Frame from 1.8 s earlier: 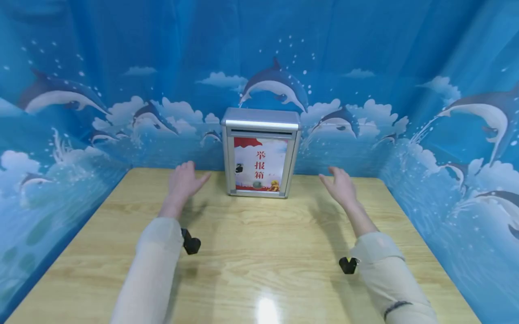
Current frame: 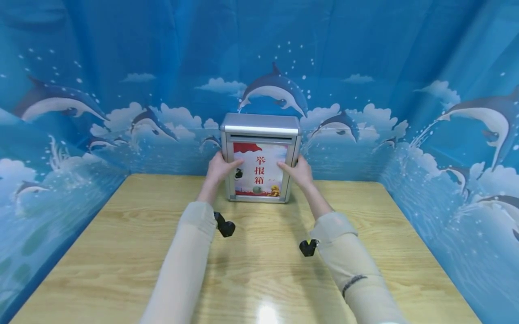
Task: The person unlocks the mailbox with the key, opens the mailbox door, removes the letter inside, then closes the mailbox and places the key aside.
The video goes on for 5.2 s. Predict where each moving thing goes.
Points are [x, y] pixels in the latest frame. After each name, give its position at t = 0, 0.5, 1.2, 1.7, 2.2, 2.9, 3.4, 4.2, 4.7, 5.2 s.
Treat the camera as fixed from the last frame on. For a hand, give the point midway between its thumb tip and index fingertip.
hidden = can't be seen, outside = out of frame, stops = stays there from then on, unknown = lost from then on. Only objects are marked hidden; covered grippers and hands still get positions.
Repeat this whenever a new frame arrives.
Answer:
silver mailbox with hinged door: [259, 160] [260, 160] [259, 160] [261, 161] [264, 158] [267, 164] [269, 172] [270, 178] stops
left hand: [233, 155] [235, 155] [235, 155] [236, 155] [238, 153] [239, 160] [240, 168] [241, 174] [238, 174] [230, 160]
right hand: [285, 159] [285, 159] [284, 160] [286, 159] [289, 158] [294, 163] [297, 171] [296, 177] [295, 175] [302, 184]

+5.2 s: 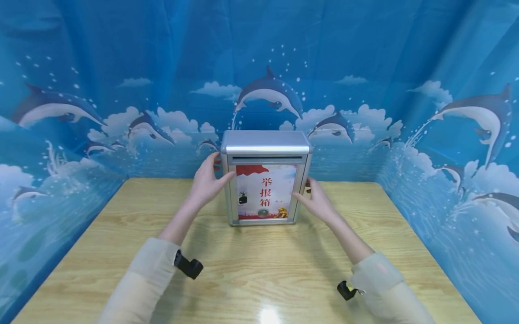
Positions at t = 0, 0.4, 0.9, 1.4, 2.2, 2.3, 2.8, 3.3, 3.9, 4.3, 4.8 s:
small black-headed keys: [242, 199] [242, 199] [242, 199] [242, 199] [242, 199] [242, 199] [242, 199] [242, 201] [242, 203] [243, 205] [248, 212]
left hand: [226, 162] [229, 147] [239, 150] stops
right hand: [298, 185] [301, 211] [278, 222] [244, 206] [242, 199] [242, 200] [240, 200] [242, 202] [241, 201] [242, 206] [246, 217]

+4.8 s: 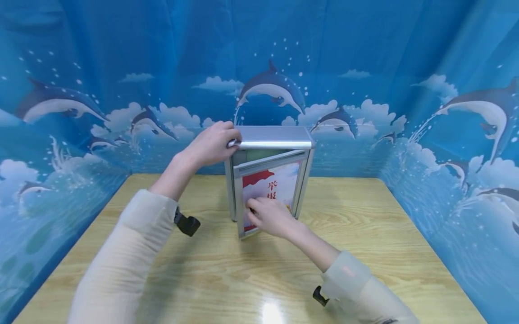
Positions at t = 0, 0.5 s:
small black-headed keys: [250, 208] [259, 217]
right hand: [248, 213] [259, 221]

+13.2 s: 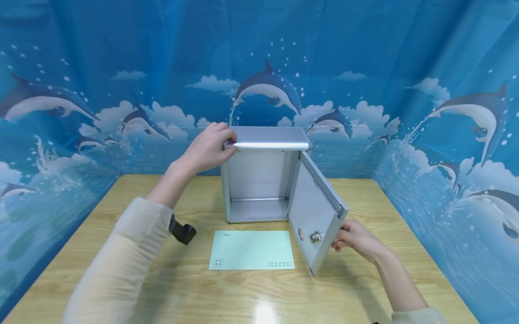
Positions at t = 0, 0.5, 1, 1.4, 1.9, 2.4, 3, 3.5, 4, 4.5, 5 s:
small black-headed keys: hidden [313, 242] [285, 237] [266, 228] [252, 219] [247, 214] [241, 204] [241, 198] [240, 195] stops
right hand: [328, 235] [310, 240] [286, 238] [266, 232] [251, 222] [245, 215] [239, 205] [237, 199] [236, 197] [237, 198] [240, 200]

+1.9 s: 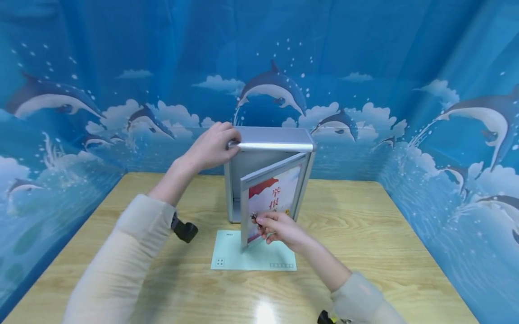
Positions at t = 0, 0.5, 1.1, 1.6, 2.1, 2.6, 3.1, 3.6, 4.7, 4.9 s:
small black-headed keys: [255, 220] [250, 214] [245, 204] [244, 198] [243, 195] stops
right hand: [254, 223] [248, 216] [242, 205] [240, 199] [239, 197] [240, 198] [244, 201] [245, 201] [238, 199] [238, 198]

